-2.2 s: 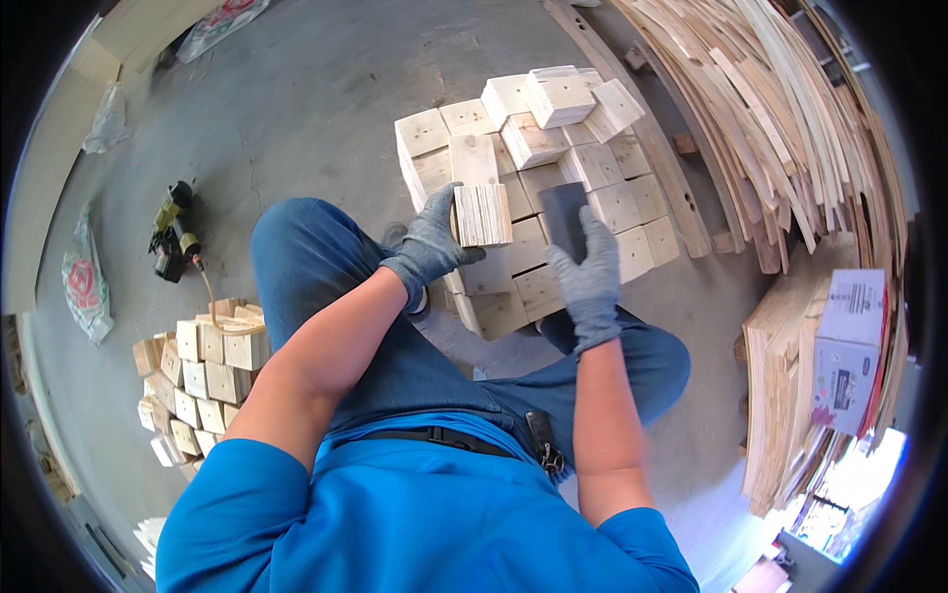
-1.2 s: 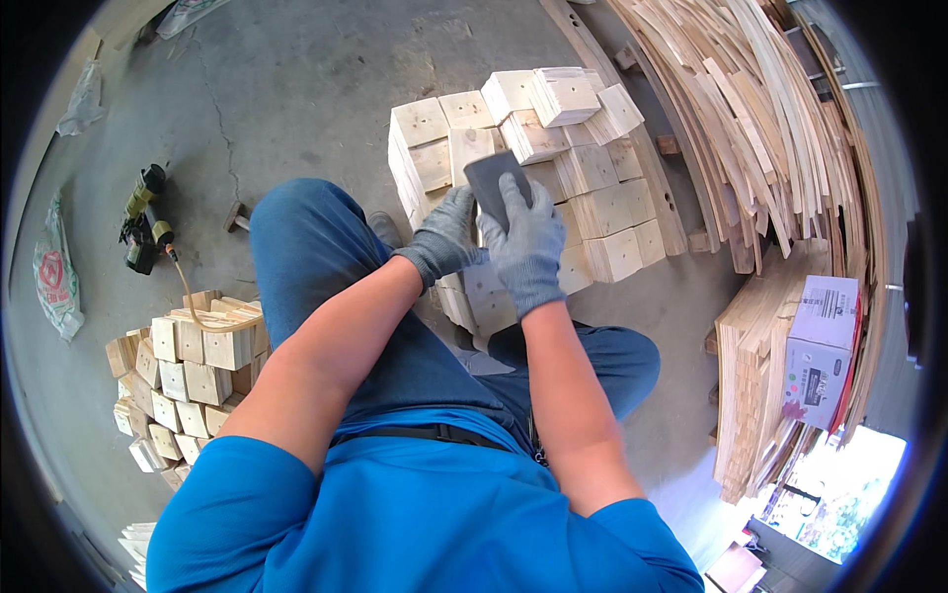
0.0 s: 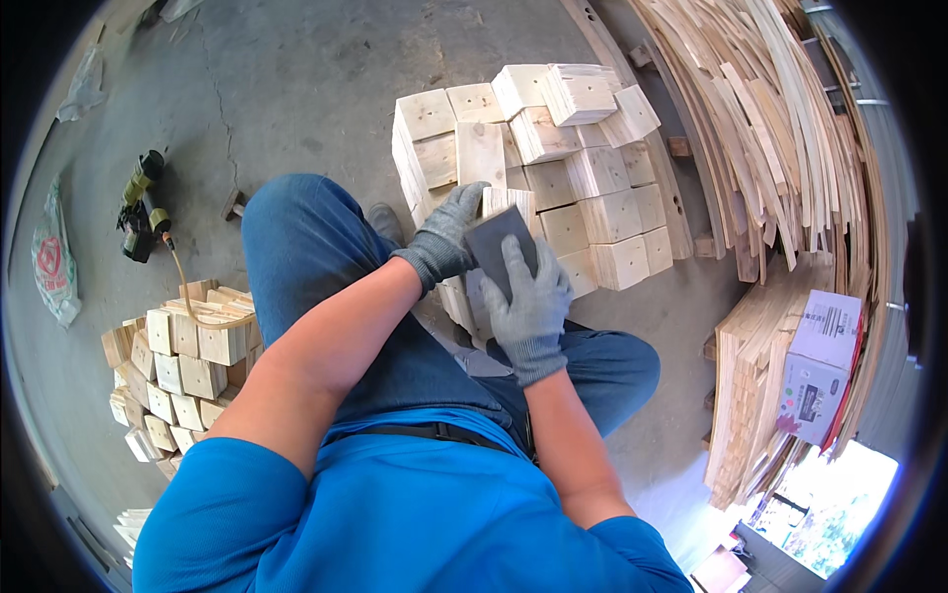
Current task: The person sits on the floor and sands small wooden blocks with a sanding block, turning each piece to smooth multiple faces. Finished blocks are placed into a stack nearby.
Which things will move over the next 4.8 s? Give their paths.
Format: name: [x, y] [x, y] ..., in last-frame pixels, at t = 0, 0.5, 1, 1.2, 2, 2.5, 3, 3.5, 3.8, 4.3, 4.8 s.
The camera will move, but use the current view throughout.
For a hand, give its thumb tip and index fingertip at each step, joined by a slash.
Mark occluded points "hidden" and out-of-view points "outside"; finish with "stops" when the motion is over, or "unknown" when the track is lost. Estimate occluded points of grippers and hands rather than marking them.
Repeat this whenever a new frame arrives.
layered wooden block: [507, 209] [504, 213] [502, 217] [504, 217] [510, 216] [503, 215] [503, 240] [502, 254] [509, 235] [500, 218] [502, 218]
dark gray sanding block: [504, 248] [506, 213] [524, 187] [529, 179] [549, 169] [556, 283] [558, 278] [537, 274] [541, 270] [536, 254] [540, 182]
left hand: [494, 247]/[483, 186] [493, 247]/[485, 184] [491, 249]/[485, 185] [496, 251]/[485, 182] [494, 251]/[489, 183] [493, 255]/[478, 171] [484, 278]/[495, 211] [500, 287]/[486, 219] [512, 275]/[497, 207] [491, 258]/[476, 183] [492, 251]/[482, 186]
right hand: [488, 285]/[511, 240] [492, 248]/[516, 204] [511, 214]/[535, 173] [514, 208]/[540, 167] [537, 189]/[564, 158] [546, 294]/[568, 278] [548, 288]/[570, 273] [525, 291]/[550, 271] [530, 288]/[554, 269] [515, 288]/[548, 250] [524, 206]/[553, 172]

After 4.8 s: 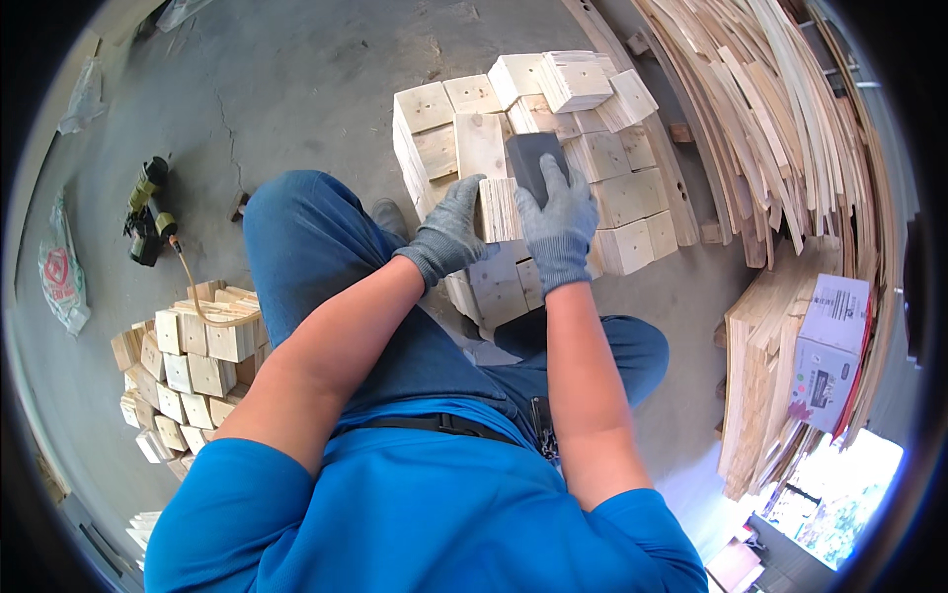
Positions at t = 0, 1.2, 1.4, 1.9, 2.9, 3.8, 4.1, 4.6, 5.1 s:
dark gray sanding block: [538, 170] [550, 263] [563, 213] [560, 219] [574, 259] [514, 216] [513, 179] [527, 230] [544, 220]
right hand: [523, 195]/[550, 160] [531, 292]/[561, 250] [542, 241]/[569, 205] [539, 247]/[565, 211] [551, 283]/[578, 252] [501, 255]/[517, 210] [500, 215]/[517, 173] [515, 268]/[532, 225] [526, 253]/[550, 212]

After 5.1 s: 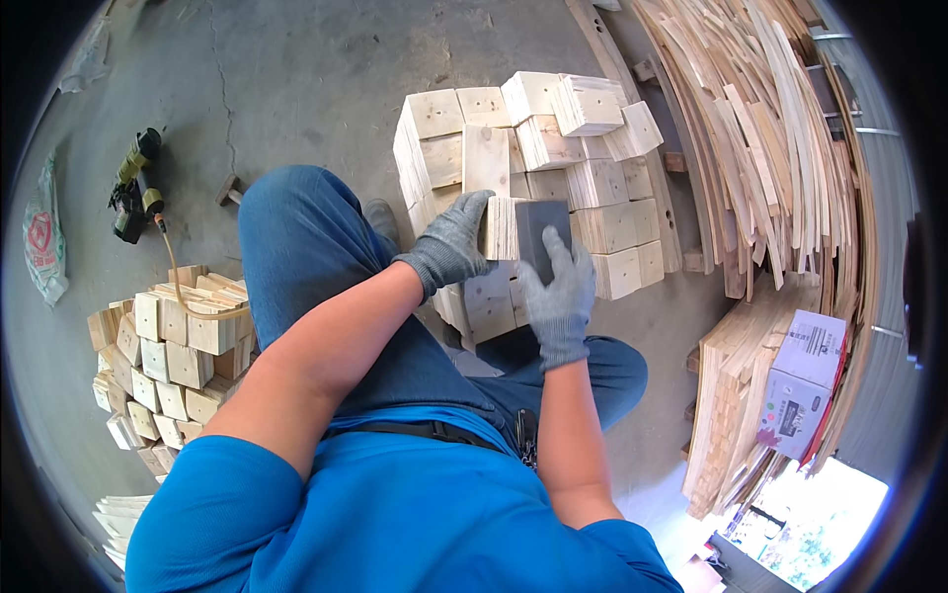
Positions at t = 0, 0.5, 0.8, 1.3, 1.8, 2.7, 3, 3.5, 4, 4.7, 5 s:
layered wooden block: [508, 228] [511, 225] [511, 224] [518, 206] [520, 235] [510, 234] [518, 230] [504, 233] [515, 224] [515, 226] [504, 234]
dark gray sanding block: [544, 239] [557, 298] [569, 306] [569, 310] [561, 300] [545, 216] [528, 278] [524, 217] [526, 259] [520, 275] [522, 215]
left hand: [493, 260]/[489, 194] [494, 264]/[484, 183] [497, 261]/[490, 183] [500, 249]/[511, 182] [487, 270]/[518, 234] [494, 269]/[493, 197] stops
right hand: [522, 270]/[550, 231] [531, 326]/[568, 295] [548, 329]/[583, 304] [549, 331]/[585, 308] [540, 323]/[576, 299] [524, 245]/[554, 210] [509, 316]/[538, 277] [506, 252]/[533, 215] [508, 296]/[536, 256] [504, 314]/[529, 274] [507, 246]/[533, 211]

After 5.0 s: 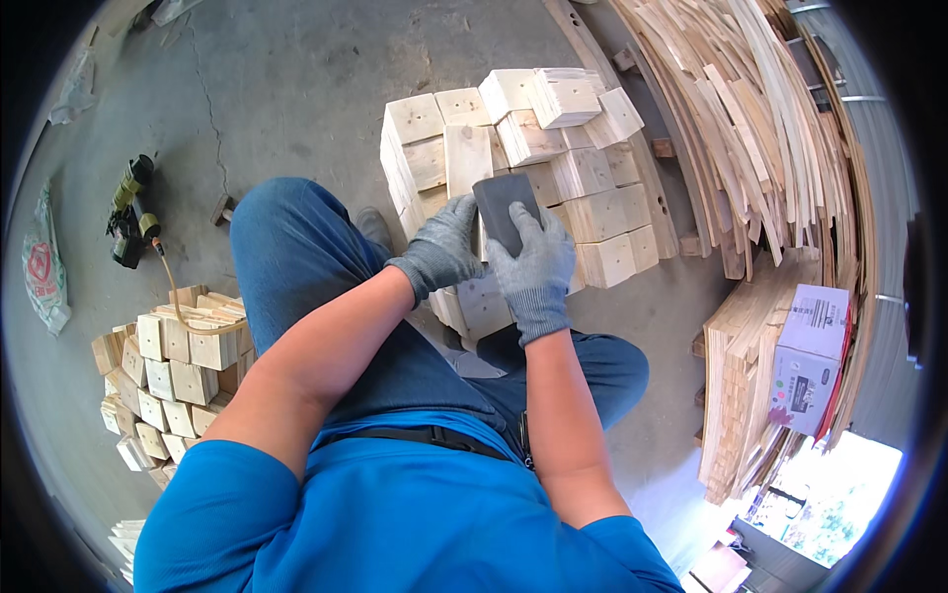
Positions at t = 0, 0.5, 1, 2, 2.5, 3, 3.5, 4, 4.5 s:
dark gray sanding block: [508, 212] [516, 258] [512, 206] [518, 238] [517, 234] stops
right hand: [497, 244]/[520, 207] [499, 291]/[525, 254] [498, 236]/[525, 200] [500, 272]/[526, 233] [502, 268]/[525, 229] stops

